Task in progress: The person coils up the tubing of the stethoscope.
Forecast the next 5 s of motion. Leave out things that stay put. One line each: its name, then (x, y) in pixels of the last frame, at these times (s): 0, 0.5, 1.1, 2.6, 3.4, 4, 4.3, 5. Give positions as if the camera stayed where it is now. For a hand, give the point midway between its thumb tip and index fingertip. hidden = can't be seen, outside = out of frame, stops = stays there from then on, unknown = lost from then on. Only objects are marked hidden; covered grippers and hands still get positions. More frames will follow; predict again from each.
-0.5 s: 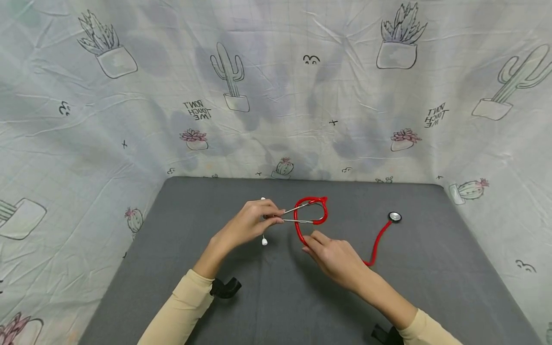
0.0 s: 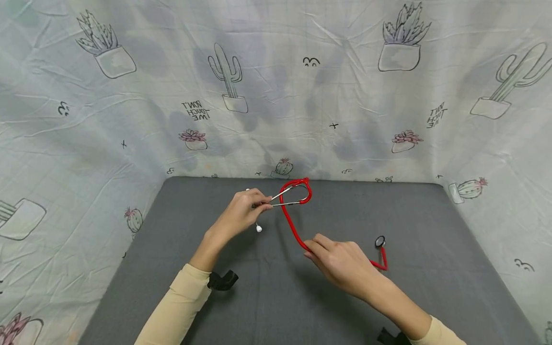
red stethoscope: (296, 190) (294, 185) (304, 215) (309, 214) (297, 198) (298, 196) (295, 193) (287, 194)
left hand: (270, 207) (270, 203) (279, 227) (280, 226) (272, 211) (274, 208) (274, 207) (268, 206)
right hand: (303, 254) (303, 255) (302, 236) (313, 222) (298, 238) (298, 241) (297, 242) (305, 249)

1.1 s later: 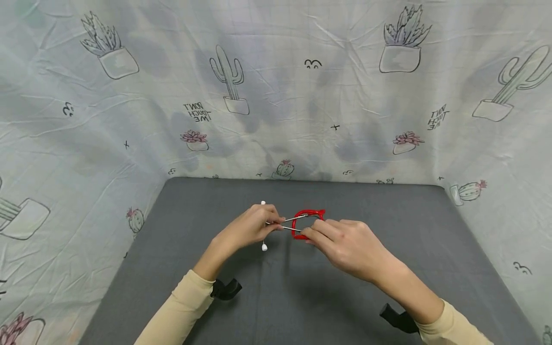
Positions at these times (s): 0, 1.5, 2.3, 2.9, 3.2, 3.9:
red stethoscope: (306, 217) (310, 215) (298, 200) (299, 198) (296, 195) (288, 196)
left hand: (281, 229) (282, 228) (274, 213) (275, 210) (275, 209) (270, 208)
right hand: (304, 238) (315, 223) (300, 240) (300, 243) (298, 244) (307, 251)

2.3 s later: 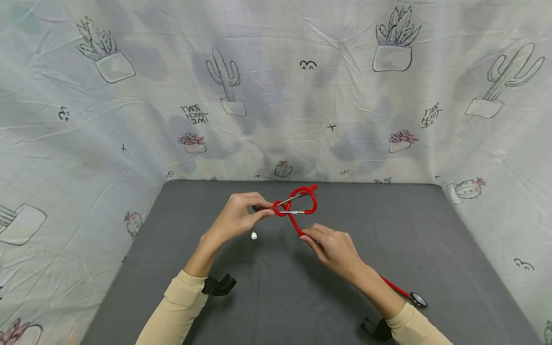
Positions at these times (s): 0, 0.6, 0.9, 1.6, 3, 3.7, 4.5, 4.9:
red stethoscope: (296, 201) (297, 199) (294, 196) (286, 197) (314, 240) (304, 215) (294, 200) (285, 189)
left hand: (272, 214) (273, 211) (273, 210) (268, 209) (290, 248) (280, 224) (275, 210) (266, 200)
right hand: (298, 240) (298, 244) (296, 245) (305, 251) (313, 216) (307, 221) (294, 234) (291, 245)

